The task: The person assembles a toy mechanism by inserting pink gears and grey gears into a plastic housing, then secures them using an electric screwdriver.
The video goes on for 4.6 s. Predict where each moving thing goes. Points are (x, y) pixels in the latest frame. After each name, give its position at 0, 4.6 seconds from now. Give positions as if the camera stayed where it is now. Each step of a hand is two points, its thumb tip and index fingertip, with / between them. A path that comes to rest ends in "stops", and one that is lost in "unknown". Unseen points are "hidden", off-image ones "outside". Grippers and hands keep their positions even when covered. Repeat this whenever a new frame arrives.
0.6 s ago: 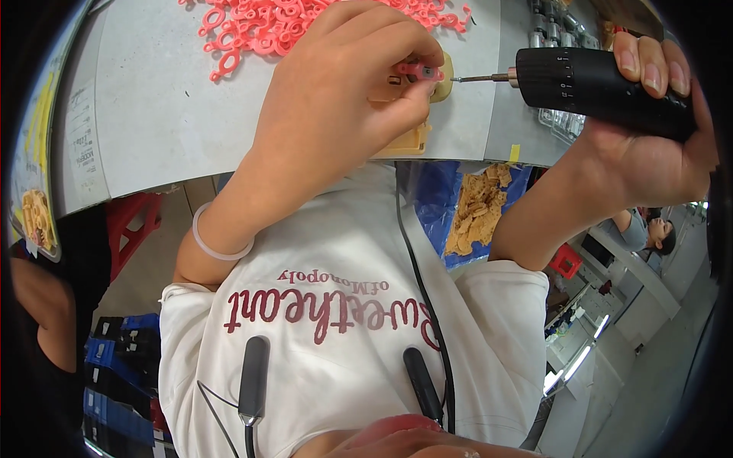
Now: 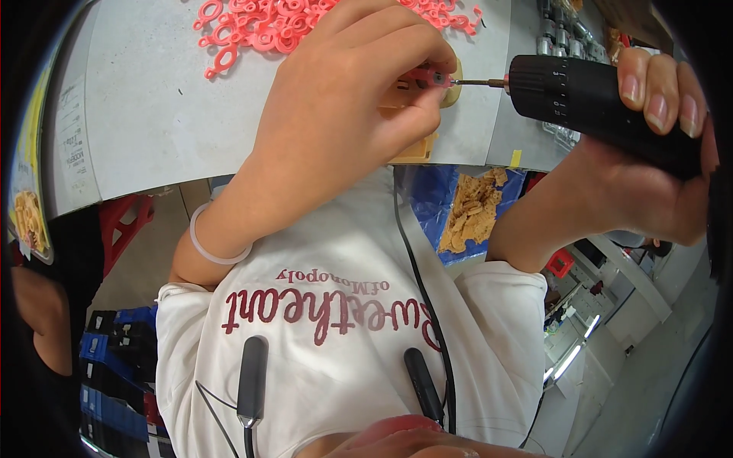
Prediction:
left hand: (426, 91)/(440, 68) (409, 96)/(426, 73)

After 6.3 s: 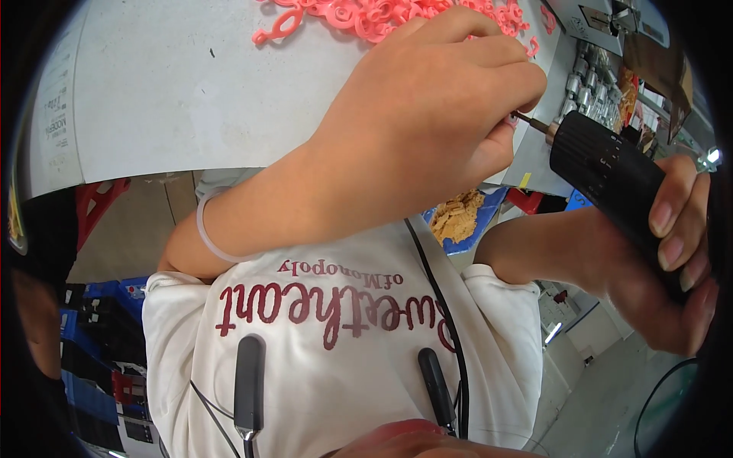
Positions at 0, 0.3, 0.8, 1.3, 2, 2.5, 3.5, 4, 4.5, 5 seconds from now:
black electric screwdriver: (621, 185) (619, 181) (644, 195) (632, 262) (632, 254) (637, 266) (634, 246) (588, 104) stops
tan housing with pink part: (472, 124) (475, 124) (480, 123) outside hidden hidden hidden hidden hidden hidden
white wiping cloth: hidden hidden hidden hidden hidden (581, 272) (353, 48) hidden hidden hidden
tan plastic housing: hidden hidden hidden hidden hidden hidden hidden (627, 65) (593, 35) (642, 104)
left hand: (493, 121)/(501, 102) (498, 121)/(502, 103) (508, 133)/(514, 83) unknown

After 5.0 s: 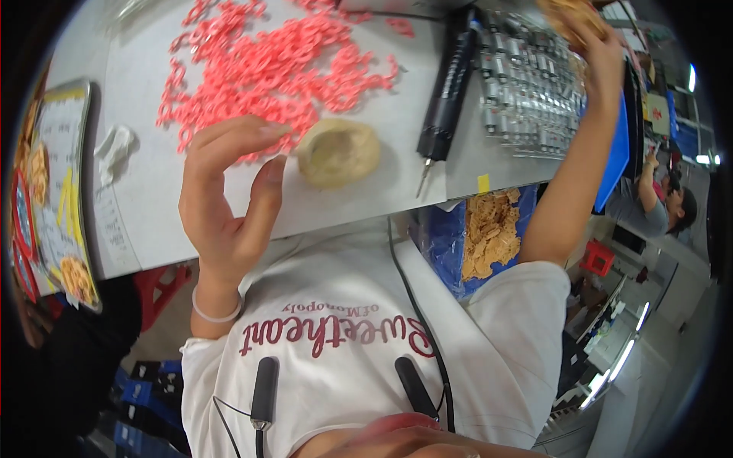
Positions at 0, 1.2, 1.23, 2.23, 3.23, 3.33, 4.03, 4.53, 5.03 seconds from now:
tan plastic housing: (573, 21) (337, 182) (339, 181) (335, 179) (334, 181) (333, 182) stops
small silver motor: hidden hidden hidden (381, 146) (350, 155) stops
left hand: (268, 164)/(261, 135) (345, 226)/(348, 141) (348, 225)/(349, 137) (352, 222)/(331, 108) (355, 225)/(337, 108) (356, 225)/(338, 107) (356, 221)/(342, 105) (354, 219)/(341, 108) (354, 219)/(335, 103)
right hand: (563, 12)/(572, 3) (556, 108)/(560, 85) (567, 97)/(570, 76) (369, 160)/(375, 119) (353, 52)/(342, 36) (357, 53)/(348, 40) (390, 66)/(373, 43) (367, 78)/(346, 61) (384, 110)/(370, 103)

